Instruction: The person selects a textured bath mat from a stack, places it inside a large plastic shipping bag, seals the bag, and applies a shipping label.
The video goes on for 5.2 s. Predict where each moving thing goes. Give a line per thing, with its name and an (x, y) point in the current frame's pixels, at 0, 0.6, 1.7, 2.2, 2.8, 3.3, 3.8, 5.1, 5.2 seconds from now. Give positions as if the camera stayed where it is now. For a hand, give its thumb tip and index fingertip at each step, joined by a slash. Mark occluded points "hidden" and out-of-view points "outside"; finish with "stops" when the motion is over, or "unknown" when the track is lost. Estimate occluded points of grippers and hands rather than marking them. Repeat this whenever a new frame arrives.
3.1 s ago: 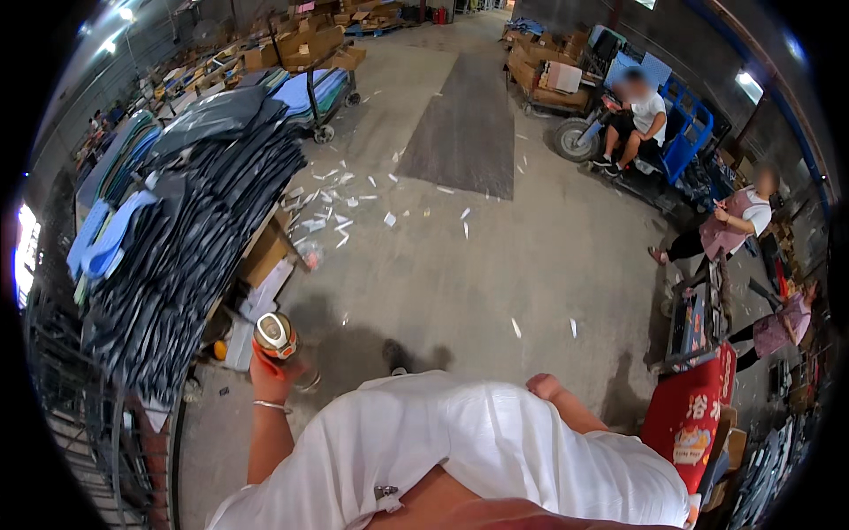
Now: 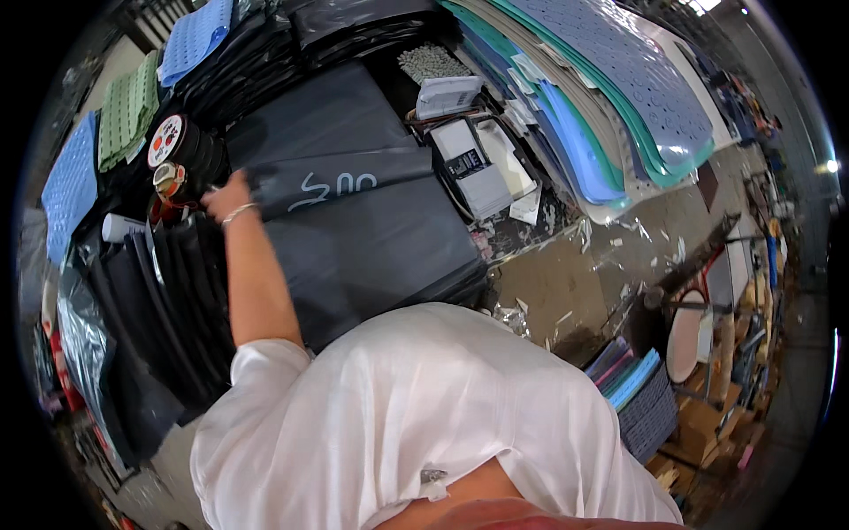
gray-purple bath mat: (624, 73) (624, 73) (624, 73) (661, 104) (652, 91) (617, 35) (745, 110) (691, 105) (681, 109)
black plastic shipping bag: (348, 199) (324, 187) (351, 208) (351, 184) stops
small black card: hidden hidden hidden (451, 162) (440, 165) (441, 166) outside hidden hidden
left hand: (241, 172)/(208, 202) (351, 213)/(330, 201) (412, 265)/(392, 235) (455, 178)/(443, 175) (430, 167)/(422, 174) (430, 170)/(424, 174) outside (648, 109)/(661, 104) (625, 142)/(643, 137)
right hand: (547, 380)/(548, 375) (610, 266)/(606, 260) (656, 161)/(659, 120) (680, 160)/(665, 130) (705, 147)/(697, 122) (698, 95)/(692, 86) (791, 178)/(797, 167) (714, 150)/(728, 123) (713, 144)/(712, 111)

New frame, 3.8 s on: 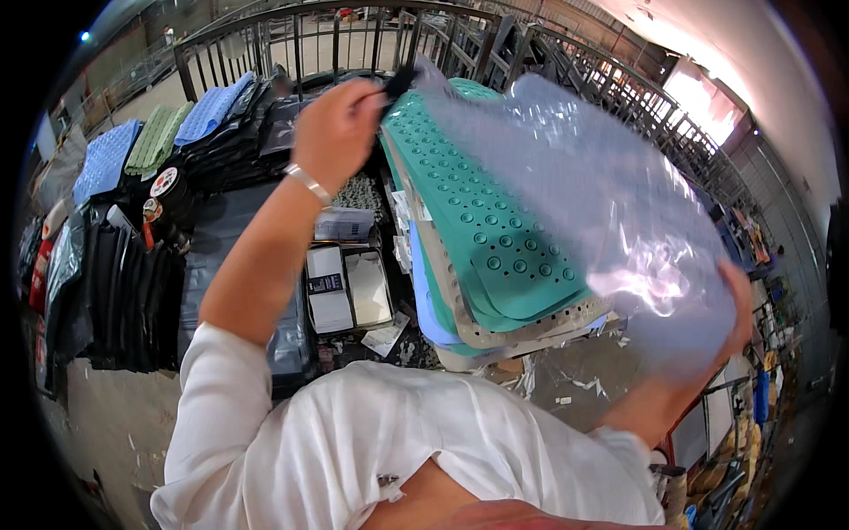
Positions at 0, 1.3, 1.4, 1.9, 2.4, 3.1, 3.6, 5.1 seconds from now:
gray-purple bath mat: (597, 199) (543, 224) (538, 232) (495, 193) (360, 211) (249, 368) (253, 356) (268, 358)
black plastic shipping bag: (239, 265) (239, 265) (239, 265) (239, 265) (235, 295) (203, 261) (215, 266) (221, 248)
left hand: (375, 98)/(375, 93) (465, 236)/(473, 227) (446, 278)/(471, 271) (334, 332)/(328, 314) (238, 370)/(253, 349) (204, 305)/(206, 303) (213, 354)/(214, 352) (231, 356)/(234, 363)
right hand: (711, 283)/(728, 260) (612, 281)/(618, 236) (611, 273)/(602, 228) (542, 165)/(543, 158) (433, 233)/(452, 202) (281, 406)/(293, 399) (267, 366)/(284, 360) (226, 287)/(245, 271)

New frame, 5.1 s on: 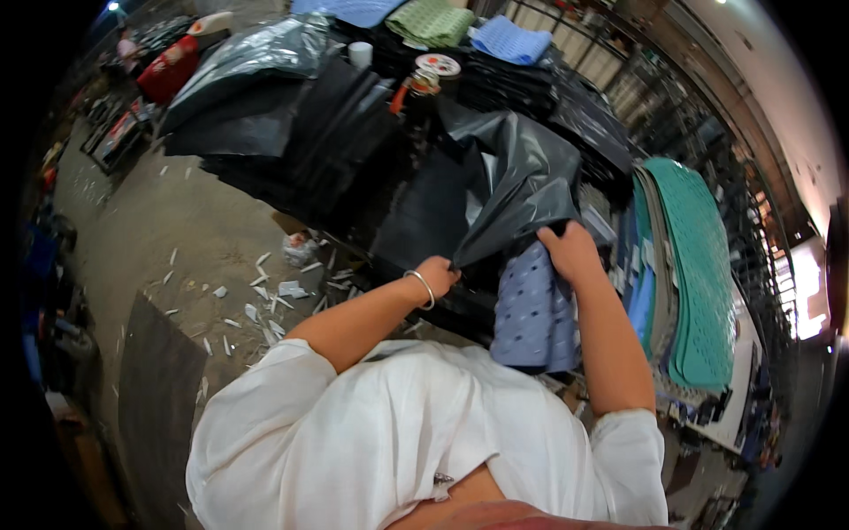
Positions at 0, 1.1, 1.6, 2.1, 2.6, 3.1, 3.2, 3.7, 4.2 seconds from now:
black plastic shipping bag: (517, 179) (493, 161) (492, 217) (490, 256) (480, 268) (475, 265) (475, 263) (476, 235) (491, 230)
left hand: (462, 273)/(452, 279) (371, 8)/(385, 25) unknown
right hand: (546, 229)/(560, 226) (687, 178)/(674, 183) unknown

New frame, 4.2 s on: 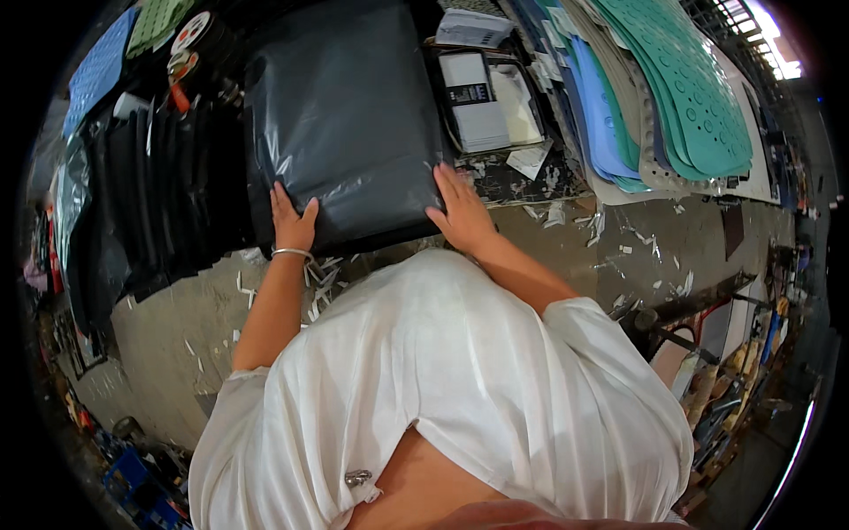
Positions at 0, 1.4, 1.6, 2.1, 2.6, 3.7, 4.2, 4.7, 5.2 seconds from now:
black plastic shipping bag: (348, 122) (328, 119) (328, 119) (328, 119) (328, 119) hidden hidden hidden hidden
white shipping label: (528, 159) (438, 162) (429, 163) (400, 231) (391, 154) hidden hidden hidden hidden
teal bath mat: (670, 82) (670, 82) (670, 82) (670, 82) (670, 82) (670, 82) (670, 82) (784, 102) (746, 59)
teal bath mat: hidden hidden hidden hidden hidden (672, 158) (672, 158) (693, 64) (671, 39)
left hand: (315, 201)/(276, 181) (395, 214)/(395, 218) (386, 214)/(387, 218) (373, 236)/(369, 241) (313, 315)/(309, 310) unknown
right hand: (437, 209)/(442, 172) (447, 218)/(442, 219) (439, 222)/(433, 221) (398, 196)/(390, 202) (390, 186)/(380, 170) (588, 150)/(625, 111) (673, 150)/(701, 106) (679, 139)/(689, 120) (720, 82)/(723, 79)

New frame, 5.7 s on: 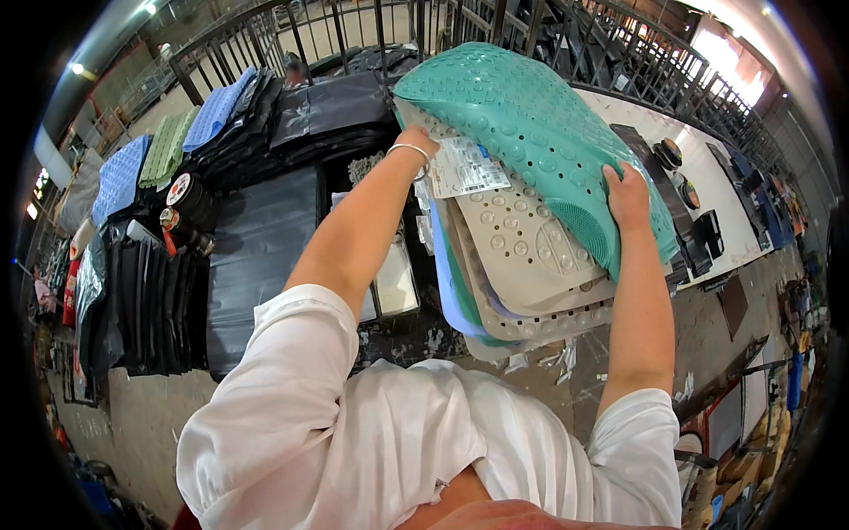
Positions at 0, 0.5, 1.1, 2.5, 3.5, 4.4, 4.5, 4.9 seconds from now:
white shipping label: (468, 167) (483, 203) (415, 324) (408, 326) stops
teal bath mat: (537, 132) (539, 141) (588, 173) (593, 177) (546, 227) (556, 222) (556, 221) (555, 212)
teal bath mat: (533, 151) (534, 161) (583, 195) (592, 200) (507, 299) stops
left hand: (434, 144)/(423, 139) (444, 205)/(439, 201) (396, 327)/(400, 327) (363, 301)/(358, 291) (388, 289)/(390, 280) (385, 281)/(383, 275) (383, 280)/(382, 274) (388, 290)/(391, 277)
right hand: (606, 166)/(614, 161) (607, 165)/(621, 161) (617, 160)/(628, 156) (619, 160)/(631, 156) (534, 318)/(550, 279) (614, 278)/(609, 247) stops

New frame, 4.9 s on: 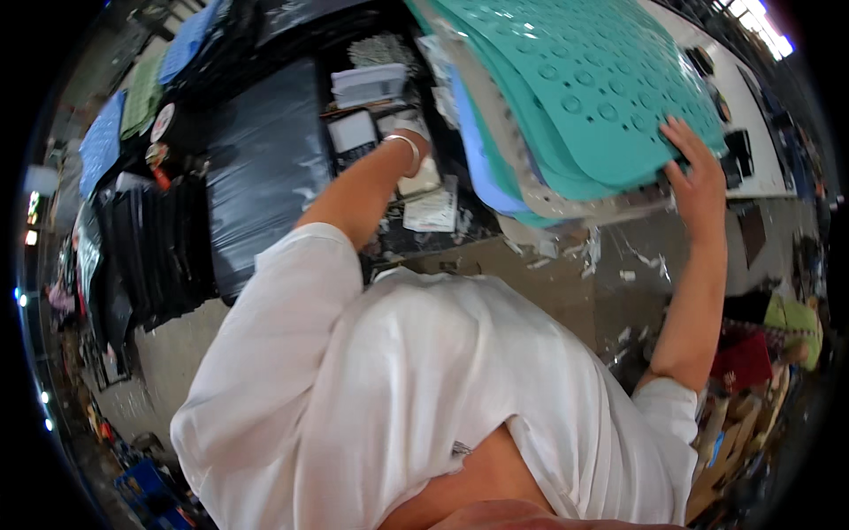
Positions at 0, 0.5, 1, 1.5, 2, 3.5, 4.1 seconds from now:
teal bath mat: (604, 79) (542, 28) (566, 39) (568, 41) outside (650, 109) (564, 61)
small pale packet: hidden (410, 125) (408, 125) (400, 120) outside hidden hidden
left hand: (405, 171)/(407, 158) (425, 162)/(428, 150) (421, 163)/(424, 152) (410, 144)/(408, 141) outside (504, 121)/(539, 118) (422, 176)/(421, 128)
right hand: (676, 163)/(668, 127) (682, 162)/(672, 127) (684, 163)/(676, 131) (715, 140)/(702, 111) unknown

